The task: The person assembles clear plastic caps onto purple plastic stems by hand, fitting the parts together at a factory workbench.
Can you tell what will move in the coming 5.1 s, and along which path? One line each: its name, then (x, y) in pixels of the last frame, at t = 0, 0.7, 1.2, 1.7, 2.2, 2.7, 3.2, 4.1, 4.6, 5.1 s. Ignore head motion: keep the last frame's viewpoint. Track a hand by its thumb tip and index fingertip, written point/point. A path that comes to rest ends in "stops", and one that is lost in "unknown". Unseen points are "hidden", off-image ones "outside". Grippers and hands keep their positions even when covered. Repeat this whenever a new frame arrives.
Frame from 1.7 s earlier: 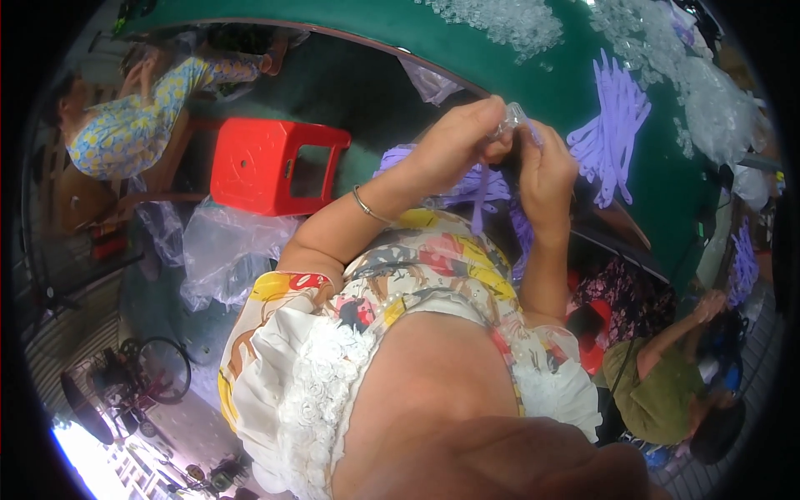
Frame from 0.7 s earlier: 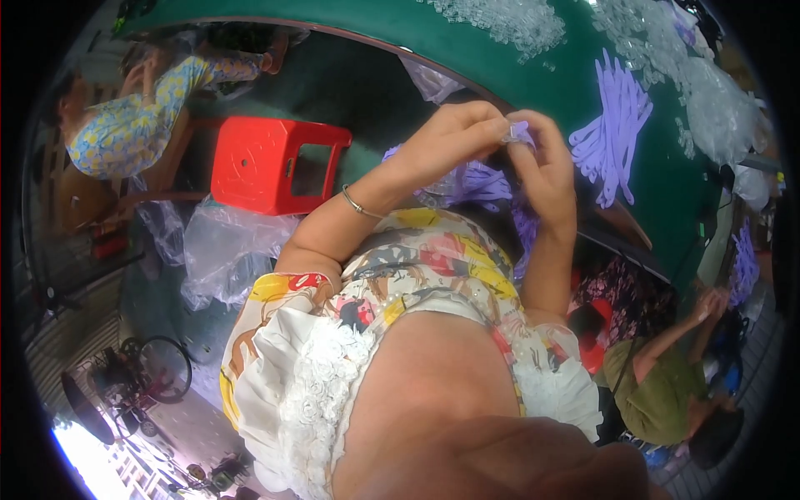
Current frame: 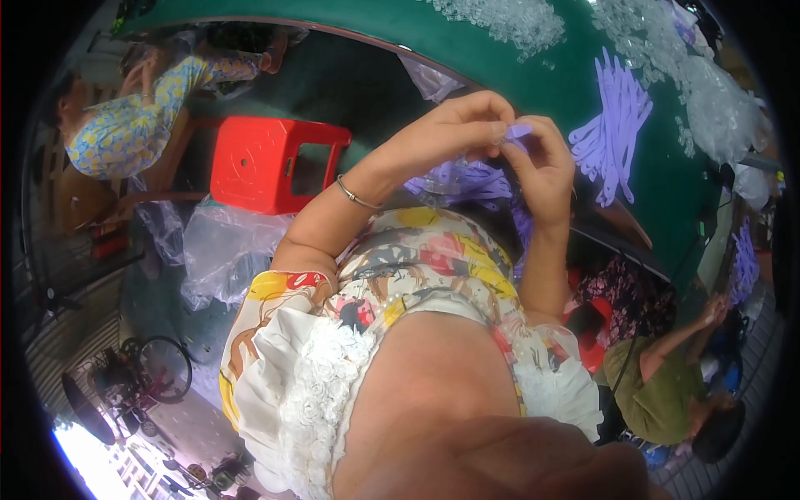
purple plastic strap: (518, 132) (521, 143) (499, 203) (509, 136) (533, 149) (443, 169) hidden hidden hidden hidden
purple plastic strap: hidden hidden hidden hidden hidden hidden hidden (658, 119) (641, 144) (592, 126)
clear plastic buckle: hidden hidden hidden hidden hidden hidden hidden hidden (599, 80) (569, 117)
left hand: (503, 125)/(511, 131) (510, 136)/(506, 128) (504, 185)/(490, 193) (510, 150)/(507, 163) (513, 134)/(515, 152) (387, 174)/(393, 158) (510, 113)/(510, 106) (597, 30)/(594, 24) (594, 67)/(592, 77) (556, 101)/(552, 122)
right hand: (501, 145)/(514, 129) (511, 144)/(528, 133) (511, 180)/(508, 192) (496, 167)/(510, 141) (522, 159)/(532, 134) (532, 159)/(537, 148) (606, 99)/(618, 97) (655, 106)/(646, 98) (660, 134)/(647, 114) (586, 142)/(587, 128)

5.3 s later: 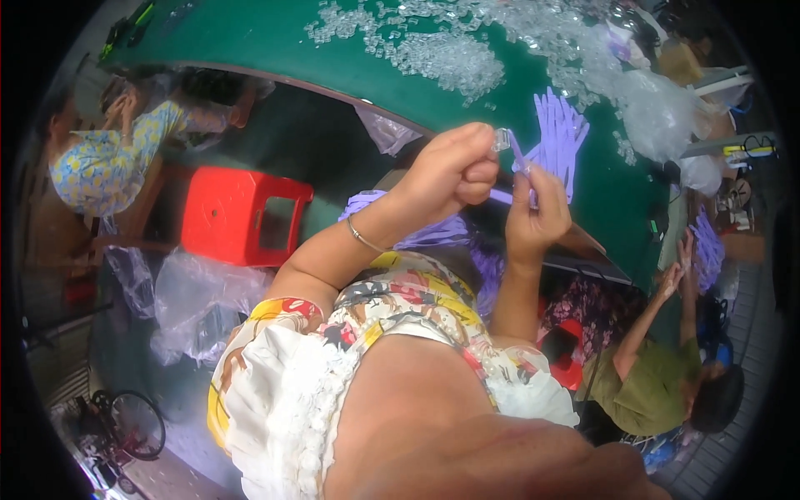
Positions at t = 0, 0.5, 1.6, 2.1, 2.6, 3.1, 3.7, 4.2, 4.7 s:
purple plastic strap: (521, 165) (506, 166) (473, 186) (478, 173) (473, 183) (468, 182) (470, 188) (471, 184) (430, 180)
clear plastic buckle: (501, 140) (491, 147) (474, 170) (462, 168) hidden hidden hidden hidden (424, 130)
left hand: (482, 125)/(488, 151) (472, 132)/(476, 160) (460, 171)/(460, 175) (455, 163)/(463, 164) (456, 170)/(457, 168) (460, 185)/(456, 178) (456, 178)/(455, 197) (452, 173)/(452, 192) (435, 139)/(446, 142)
right hand: (518, 172)/(527, 161) (501, 172)/(510, 161) (497, 174)/(487, 182) (461, 178)/(465, 164) (458, 177)/(461, 165) (464, 178)/(463, 184) (467, 188)/(465, 185) (461, 190)/(469, 170) (470, 162)/(468, 150)

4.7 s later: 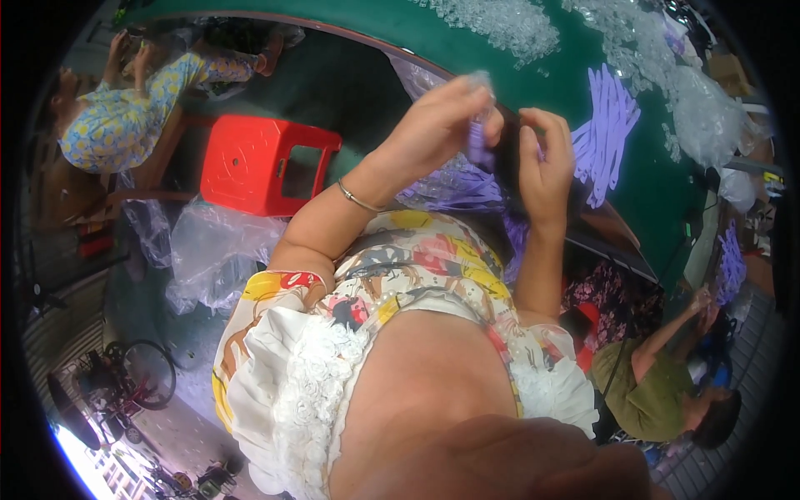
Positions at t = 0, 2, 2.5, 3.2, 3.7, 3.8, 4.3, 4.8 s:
purple plastic strap: (479, 141) (512, 139) (519, 140) (493, 162) (522, 150) (526, 148) (535, 152) (454, 169)
left hand: (491, 97)/(501, 102) (504, 136)/(508, 139) (516, 135)/(507, 141) (509, 168)/(499, 172) (515, 140)/(509, 162) (513, 138)/(509, 159) (519, 143)/(513, 161) (399, 178)/(407, 160)
right hand: (523, 127)/(522, 113) (502, 151)/(512, 132) (511, 146)/(519, 129) (518, 157)/(514, 175) (510, 159)/(524, 133) (514, 154)/(526, 132) (525, 158)/(534, 138) (516, 178)/(518, 168)

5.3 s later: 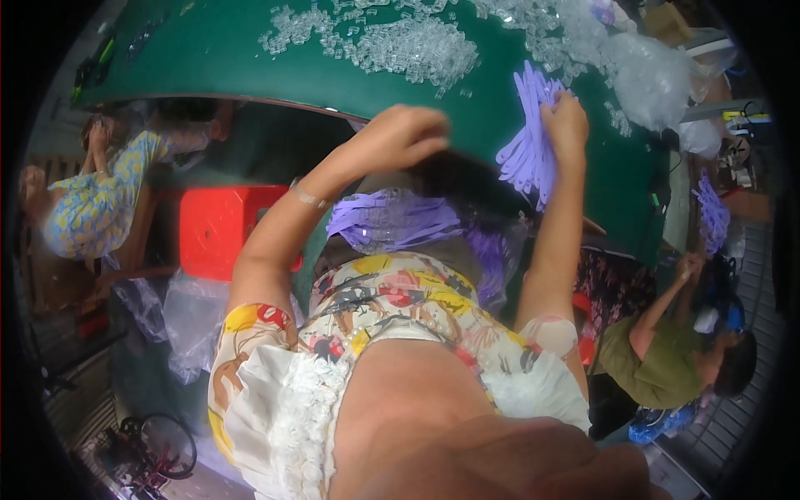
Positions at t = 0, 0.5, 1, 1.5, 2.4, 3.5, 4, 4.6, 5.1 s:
purple plastic strap: hidden (572, 97) (613, 135) (509, 180) (473, 180) (462, 193) (451, 198) (460, 224) (458, 187)
clear plastic buckle: hidden hidden (536, 38) (504, 127) (462, 167) hidden hidden hidden hidden
left hand: (441, 143)/(443, 128) (532, 50)/(536, 46) (532, 40)/(533, 43) (488, 107)/(491, 137) (455, 168)/(451, 168) (444, 182)/(441, 197) (444, 205)/(436, 198) (428, 210)/(432, 222) (433, 182)/(441, 193)
right hand: (547, 105)/(557, 94) (568, 104)/(566, 101) (618, 122)/(611, 113) (527, 150)/(513, 143) (484, 174)/(483, 176) (443, 190)/(446, 177) (449, 188)/(449, 198) (469, 213)/(458, 227) (442, 196)/(453, 172)

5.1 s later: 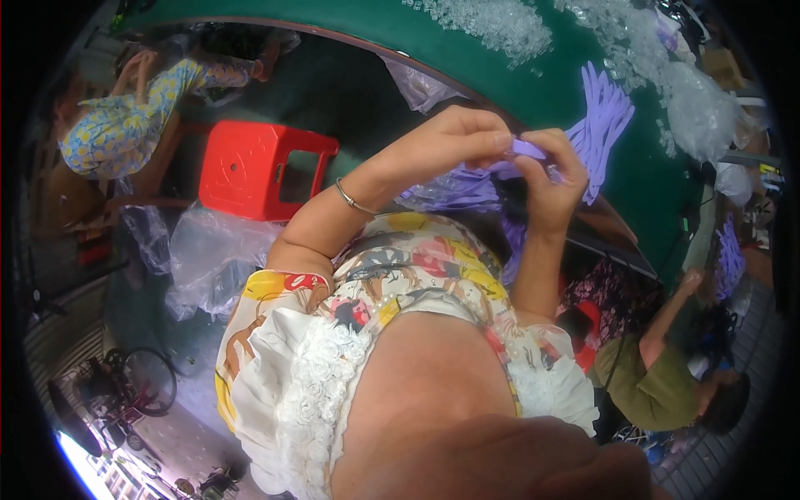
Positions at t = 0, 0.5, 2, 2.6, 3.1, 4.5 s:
purple plastic strap: (528, 151) (508, 140) (519, 145) (511, 138) (503, 147) (480, 137)
clear plastic buckle: hidden (486, 109) (513, 139) (492, 141) hidden hidden
left hand: (508, 139)/(509, 153) (467, 92)/(485, 99) (507, 137)/(503, 155) (500, 129)/(507, 131) (497, 134)/(493, 144) (503, 147)/(498, 147)
right hand: (509, 157)/(525, 136) (503, 142)/(515, 127) (525, 136)/(515, 133) (504, 149)/(513, 134) (504, 151)/(509, 136) (512, 141)/(512, 146)

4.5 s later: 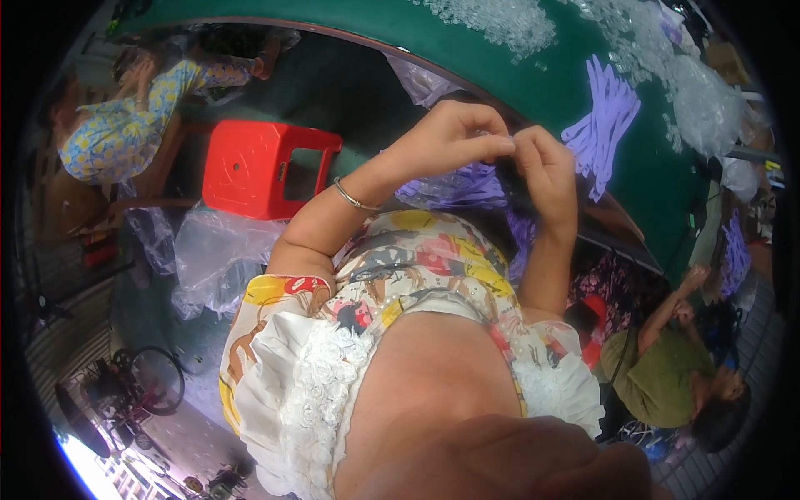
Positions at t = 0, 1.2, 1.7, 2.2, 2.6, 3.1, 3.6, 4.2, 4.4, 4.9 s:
purple plastic strap: (485, 135) (468, 165) hidden hidden hidden hidden hidden hidden hidden hidden
purple plastic strap: hidden hidden hidden (645, 105) (663, 131) (649, 136) (573, 155) (551, 155) (550, 149) (526, 150)
clear plastic buckle: hidden hidden hidden hidden hidden (636, 107) (574, 103) (543, 115) (540, 114) (513, 137)
left hand: (510, 145)/(504, 145) (406, 165)/(417, 149) (419, 146)/(422, 127) (599, 65)/(600, 57) (616, 60)/(611, 54) (635, 91)/(628, 106) (563, 80)/(566, 108) (529, 90)/(535, 123) (527, 92)/(535, 122) (511, 131)/(507, 138)
right hand: (519, 139)/(518, 144) (527, 188)/(534, 174) (597, 89)/(610, 87) (637, 102)/(632, 96) (665, 124)/(649, 113) (656, 128)/(648, 111) (596, 143)/(582, 126) (563, 148)/(554, 126) (559, 150)/(550, 129) (519, 148)/(530, 134)

